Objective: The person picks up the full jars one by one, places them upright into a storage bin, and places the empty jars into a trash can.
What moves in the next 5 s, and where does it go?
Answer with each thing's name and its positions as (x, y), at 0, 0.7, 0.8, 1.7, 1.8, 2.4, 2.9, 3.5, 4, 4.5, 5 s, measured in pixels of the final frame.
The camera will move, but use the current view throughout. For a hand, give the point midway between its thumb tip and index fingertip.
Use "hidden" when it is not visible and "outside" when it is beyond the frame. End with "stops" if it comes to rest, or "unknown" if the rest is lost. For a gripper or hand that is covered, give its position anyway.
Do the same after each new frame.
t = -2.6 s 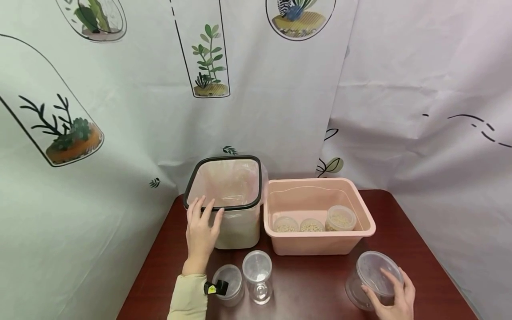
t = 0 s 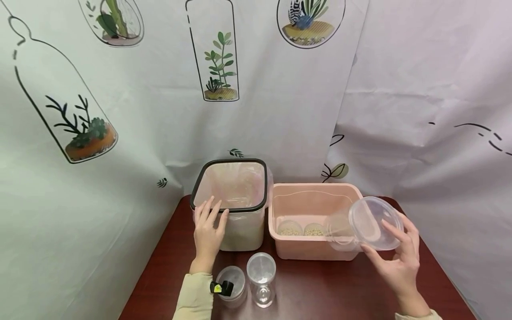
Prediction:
large clear plastic jar: (366, 225) (333, 204) (330, 200) (293, 188) (289, 187) (265, 184) (250, 188) (240, 204) stops
right hand: (373, 237) (339, 215) (335, 213) (290, 201) (286, 200) (261, 198) (245, 196) (245, 202) (250, 205) (258, 217) (262, 234)

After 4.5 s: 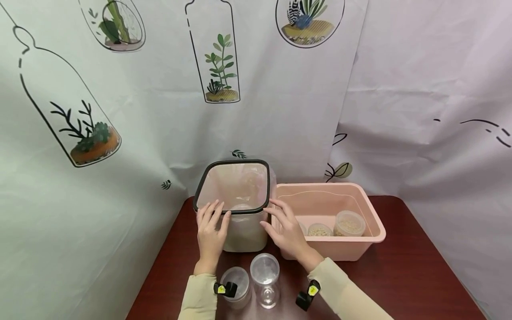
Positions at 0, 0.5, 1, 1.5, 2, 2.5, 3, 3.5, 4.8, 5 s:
tall narrow clear plastic jar: (266, 280) (266, 280) (266, 280) (266, 280) (266, 280) (265, 278) (267, 272) (272, 259) (279, 212) (279, 204)
right hand: (259, 218) (263, 234) (264, 251) (262, 264) (259, 274) (257, 280) (260, 272) (268, 258) (289, 212) (291, 203)

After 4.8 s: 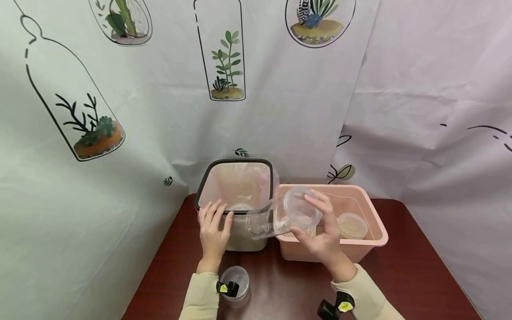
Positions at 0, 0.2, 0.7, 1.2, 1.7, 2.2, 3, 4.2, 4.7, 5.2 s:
tall narrow clear plastic jar: (285, 213) (285, 205) (278, 188) (265, 188) (254, 195) (254, 207) hidden hidden hidden hidden
left hand: (225, 211) (224, 211) (224, 212) (224, 212) (224, 213) (225, 213) (224, 213) (205, 214) (184, 224) (173, 231)
right hand: (296, 213) (298, 205) (288, 190) (267, 189) (251, 199) (247, 214) (253, 218) (244, 250) (233, 274) (226, 291)

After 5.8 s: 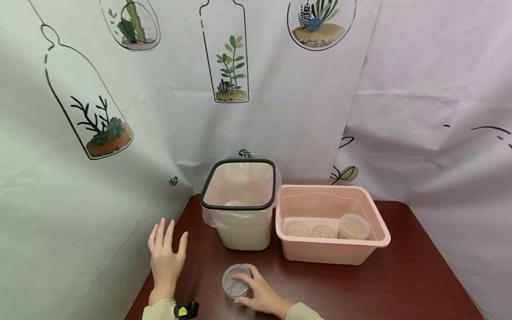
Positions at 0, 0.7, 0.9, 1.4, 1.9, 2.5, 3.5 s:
short clear plastic jar: (238, 284) (241, 272) (243, 267) (245, 249) (251, 225) (259, 202) (253, 192)
left hand: (172, 230) (177, 228) (181, 226) (192, 217) (205, 209) (211, 205) (214, 204)
right hand: (228, 293) (233, 280) (235, 275) (240, 258) (248, 233) (257, 209) (249, 197)

